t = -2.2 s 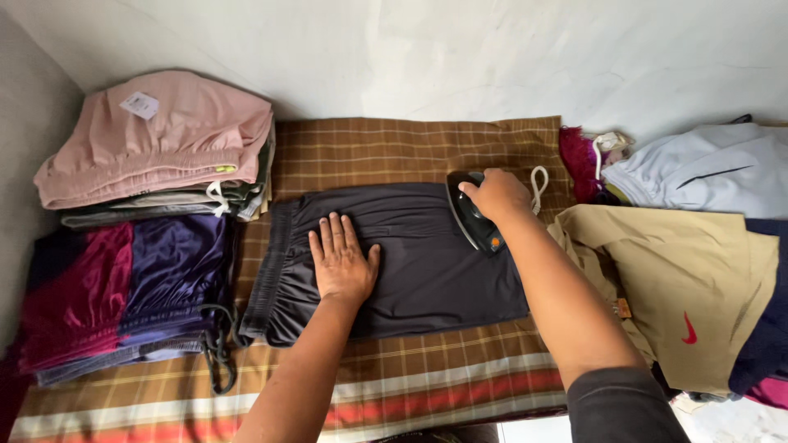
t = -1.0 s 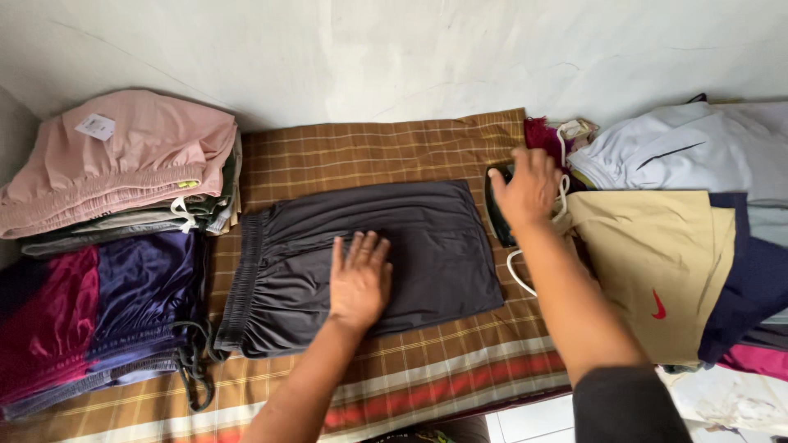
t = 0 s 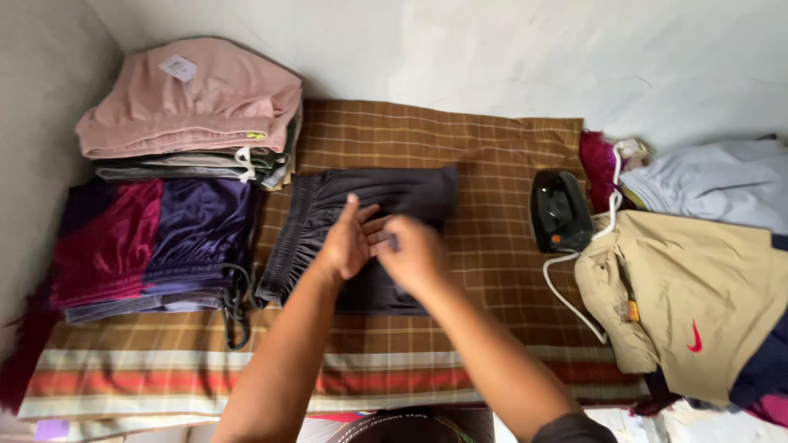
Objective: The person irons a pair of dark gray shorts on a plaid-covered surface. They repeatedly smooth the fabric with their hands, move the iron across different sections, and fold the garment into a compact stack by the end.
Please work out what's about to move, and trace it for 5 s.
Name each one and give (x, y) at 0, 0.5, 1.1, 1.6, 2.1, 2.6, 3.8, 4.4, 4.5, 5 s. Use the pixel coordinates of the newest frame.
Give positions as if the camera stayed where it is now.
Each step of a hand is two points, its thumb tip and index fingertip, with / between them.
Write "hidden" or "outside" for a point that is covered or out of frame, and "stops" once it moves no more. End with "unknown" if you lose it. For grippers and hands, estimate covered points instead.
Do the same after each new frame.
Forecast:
dark gray shorts: (367, 241) (354, 241) (431, 256) (448, 260) (439, 263) (437, 264) (427, 261) stops
black corded clothes iron: (559, 212) (559, 212) (559, 212) (559, 212) (559, 212) (559, 212) (559, 212) (497, 244) (477, 246) (478, 219)
left hand: (352, 197)/(377, 206) (338, 235)/(327, 205) (421, 260)/(403, 230) (452, 231)/(424, 217) (387, 205)/(386, 205) (400, 220)/(387, 188) (440, 281)/(415, 233) (456, 289)/(426, 235) (453, 288)/(423, 237) (451, 293)/(422, 238)
right hand: (382, 242)/(385, 233) (393, 235)/(407, 215) (467, 244)/(481, 220) (412, 274)/(431, 267) (391, 288)/(399, 283) (377, 294)/(385, 281) (528, 196)/(549, 175) (497, 223)/(498, 198) (482, 228)/(483, 199) (486, 197)/(486, 176)

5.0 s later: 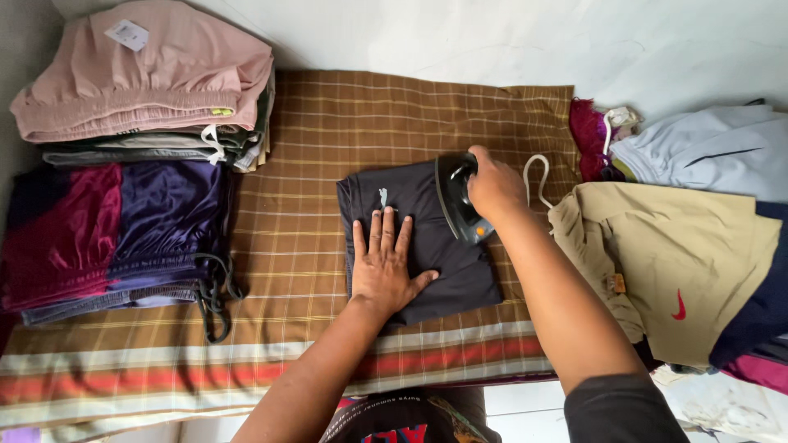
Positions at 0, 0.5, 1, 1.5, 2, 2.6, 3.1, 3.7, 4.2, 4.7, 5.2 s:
black corded clothes iron: (465, 197) (479, 246) (479, 281) (427, 296) (396, 312) (419, 265) (377, 211) (414, 206) (437, 186) (469, 190) (497, 252)
left hand: (440, 276)/(408, 219) (435, 267)/(407, 218) (422, 251)/(401, 217) (392, 225)/(387, 206) (391, 225)/(386, 207) (383, 274)/(373, 230) (388, 276)/(369, 232) (384, 271)/(370, 233) (411, 215)/(389, 182) stops
right hand: (474, 174)/(473, 151) (489, 232)/(497, 207) (475, 274)/(486, 255) (425, 300)/(429, 278) (393, 319)/(403, 297) (411, 247)/(434, 238) (367, 195)/(392, 181) (398, 193)/(409, 176) (424, 165)/(443, 155) (460, 167)/(478, 158) (494, 230)/(519, 225)

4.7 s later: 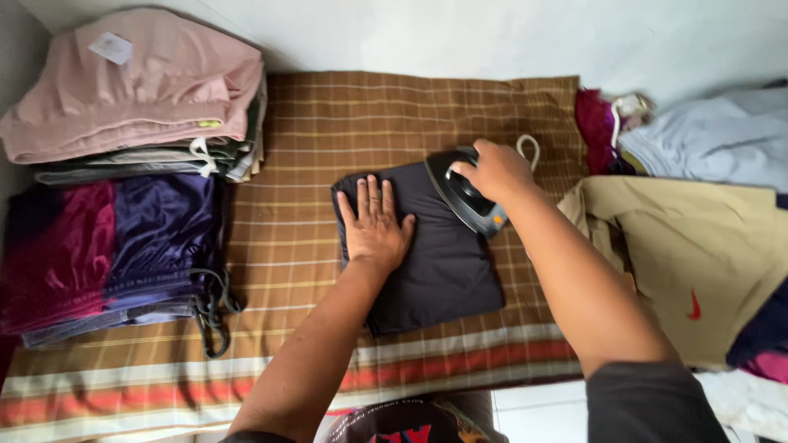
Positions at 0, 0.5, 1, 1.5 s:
black corded clothes iron: (467, 190) (497, 255) (502, 215) (499, 190)
left hand: (413, 218)/(386, 184) (412, 218)/(385, 184) (381, 248)/(333, 204) (377, 258)/(361, 231)
right hand: (457, 166)/(476, 155) (493, 231)/(520, 224) (495, 193)/(522, 187) (376, 216)/(348, 181)

